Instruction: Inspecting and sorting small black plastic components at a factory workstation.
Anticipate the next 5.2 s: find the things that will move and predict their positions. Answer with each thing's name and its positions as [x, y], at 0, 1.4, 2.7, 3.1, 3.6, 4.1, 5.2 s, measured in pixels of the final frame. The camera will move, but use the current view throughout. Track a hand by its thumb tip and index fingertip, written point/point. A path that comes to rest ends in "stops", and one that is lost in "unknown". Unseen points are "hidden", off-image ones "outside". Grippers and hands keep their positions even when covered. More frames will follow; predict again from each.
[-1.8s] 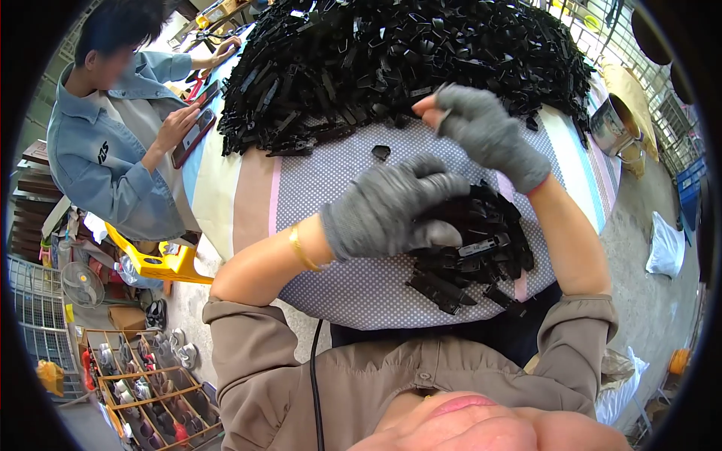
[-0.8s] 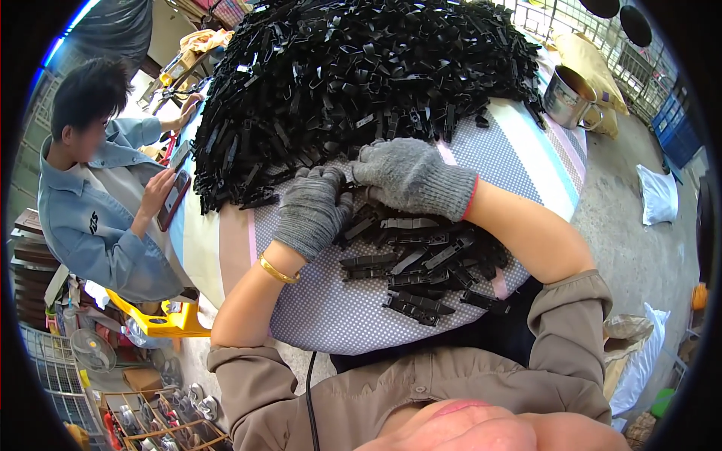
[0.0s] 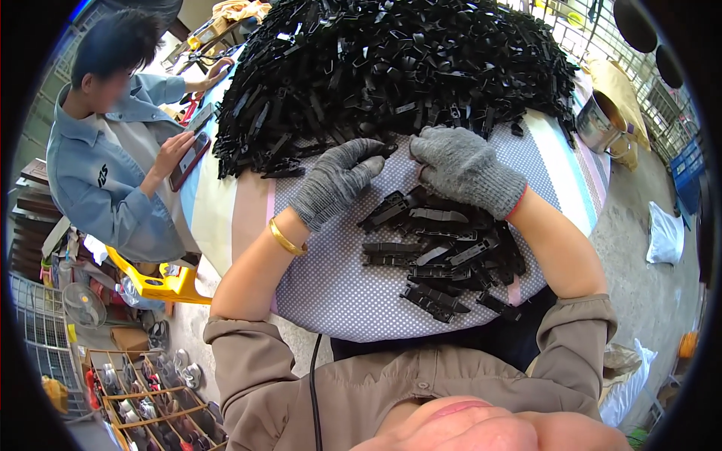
long black plastic component: [384, 150] [402, 158] [403, 164] [402, 165] hidden hidden hidden
left hand: [382, 164]/[384, 152] [395, 168]/[398, 155] [390, 171]/[394, 162] [392, 172]/[395, 164] [439, 198]/[446, 178] [409, 177]/[413, 158] [337, 148]/[348, 118]
right hand: [419, 166]/[422, 152] [421, 143]/[417, 149] [421, 156]/[423, 164] [421, 163]/[419, 166] [434, 135]/[400, 160] [520, 119]/[530, 116] [435, 167]/[437, 153]

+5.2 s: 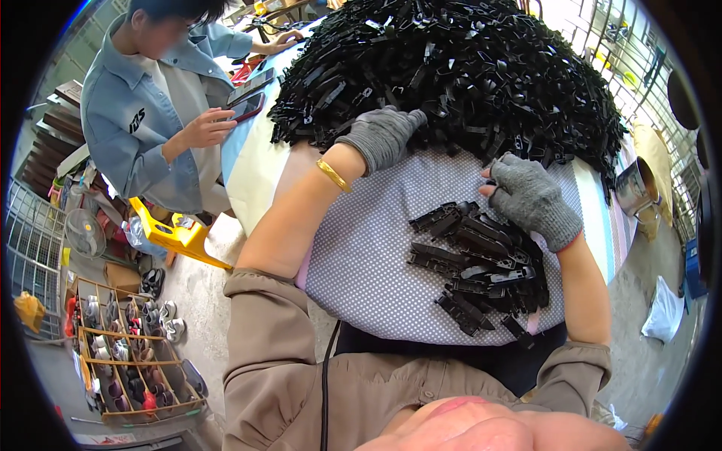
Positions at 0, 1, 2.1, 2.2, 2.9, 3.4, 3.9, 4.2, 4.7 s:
long black plastic component: hidden [443, 179] [480, 171] [479, 171] hidden hidden hidden hidden hidden
long black plastic component: hidden hidden hidden hidden hidden hidden [395, 159] [446, 166] [464, 152]
left hand: [402, 145]/[418, 120] [429, 185]/[426, 163] [474, 174]/[479, 170] [474, 173]/[478, 172] [497, 217]/[507, 203] [449, 219]/[459, 187] [383, 158]/[391, 146] [436, 174]/[437, 157] [463, 165]/[463, 156]
right hand: [490, 189]/[495, 177] [497, 193]/[501, 174] [497, 162]/[492, 162] [497, 161]/[492, 163] [519, 149]/[473, 167] [561, 141]/[565, 138] [543, 138]/[553, 132] [543, 137]/[539, 129] [493, 168]/[484, 161]

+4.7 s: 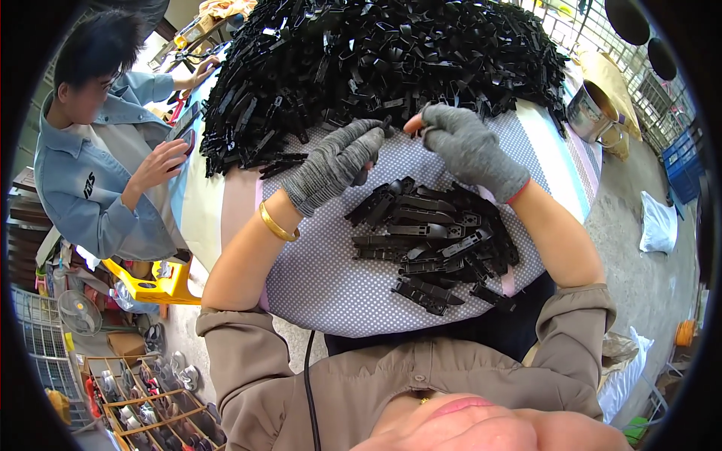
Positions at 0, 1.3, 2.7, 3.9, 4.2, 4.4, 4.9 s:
long black plastic component: [385, 129] [409, 132] hidden hidden hidden hidden hidden
long black plastic component: hidden hidden hidden [380, 162] [387, 141] [394, 143] [385, 129]
left hand: [385, 142]/[387, 132] [398, 146]/[404, 134] [433, 193]/[437, 168] [367, 170]/[371, 149] [388, 161]/[384, 131] [396, 164]/[397, 142] [374, 138]/[383, 128]
right hand: [422, 134]/[412, 131] [428, 112]/[424, 123] [413, 142]/[389, 144] [440, 154]/[436, 143] [437, 150]/[437, 141] [431, 151]/[433, 143] [421, 153]/[412, 148]

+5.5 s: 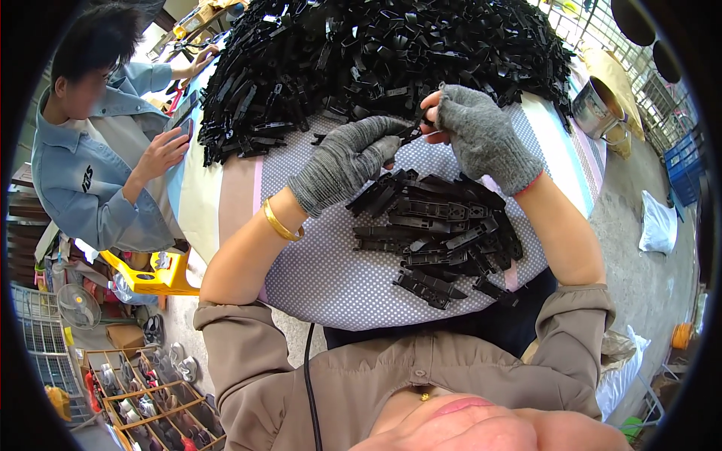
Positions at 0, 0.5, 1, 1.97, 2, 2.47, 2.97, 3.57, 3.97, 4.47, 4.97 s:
long black plastic component: hidden hidden hidden hidden hidden [374, 124] [411, 131] hidden hidden hidden hidden
left hand: [397, 142]/[405, 128] [394, 131]/[400, 123] [396, 134]/[397, 130] [386, 168]/[384, 135] [369, 157]/[367, 131] [376, 141]/[371, 122] [403, 141]/[408, 135] [428, 162]/[433, 151] [439, 189]/[443, 170] [292, 96]/[273, 92] [334, 113]/[326, 86]
right hand: [426, 111]/[420, 112] [428, 108]/[421, 112] [428, 112]/[422, 117] [483, 76]/[492, 72] [478, 80]/[488, 77] [472, 82]/[476, 71] [426, 121]/[417, 121] [429, 109]/[403, 117] [468, 52]/[460, 59] [463, 85]/[468, 76] [426, 151]/[429, 141]

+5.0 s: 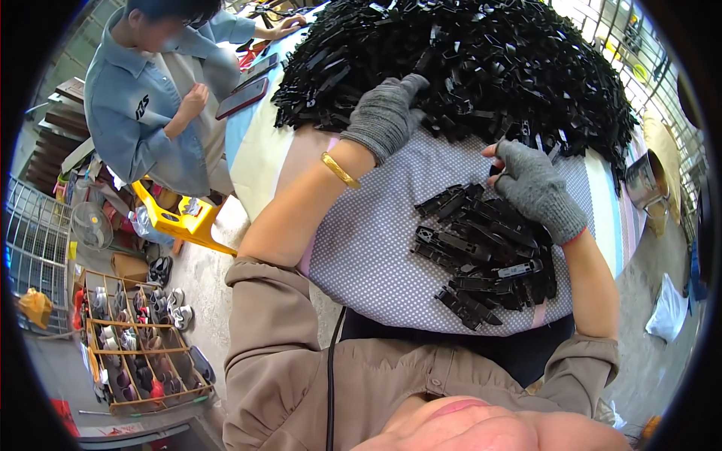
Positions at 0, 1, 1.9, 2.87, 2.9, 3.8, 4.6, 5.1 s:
long black plastic component: [423, 64] [491, 150] hidden hidden hidden hidden hidden hidden
long black plastic component: hidden hidden hidden [468, 126] [471, 129] [491, 151] [495, 151] hidden
left hand: [419, 115]/[417, 87] [478, 154]/[480, 151] [508, 217]/[511, 194] [470, 141]/[470, 130] [473, 143]/[473, 135] [481, 162]/[487, 146] [486, 157]/[487, 152] [519, 197]/[522, 180]
right hand: [495, 177]/[500, 168] [506, 142]/[501, 155] [561, 106]/[530, 117] [541, 135]/[546, 136] [534, 138]/[539, 139] [503, 142]/[496, 138] [513, 140]/[506, 137] [530, 122]/[487, 150]

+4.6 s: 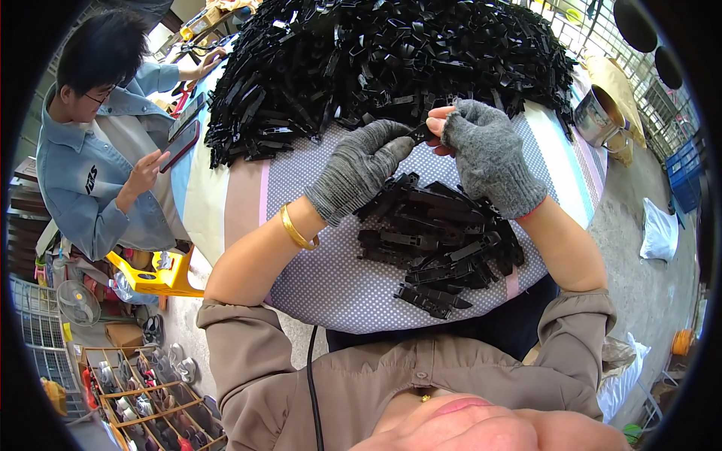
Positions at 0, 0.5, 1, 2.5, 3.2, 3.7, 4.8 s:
left hand: [409, 144]/[413, 138] [453, 175]/[454, 156] [440, 214]/[448, 179] [354, 142]/[363, 124] [393, 158]/[394, 146] [402, 150]/[404, 146] [396, 193]/[403, 161]
right hand: [434, 118]/[428, 117] [442, 95]/[408, 137] [474, 102]/[479, 100] [446, 164]/[442, 158] [430, 130]/[424, 129] [429, 126]/[423, 127] [478, 117]/[483, 109]

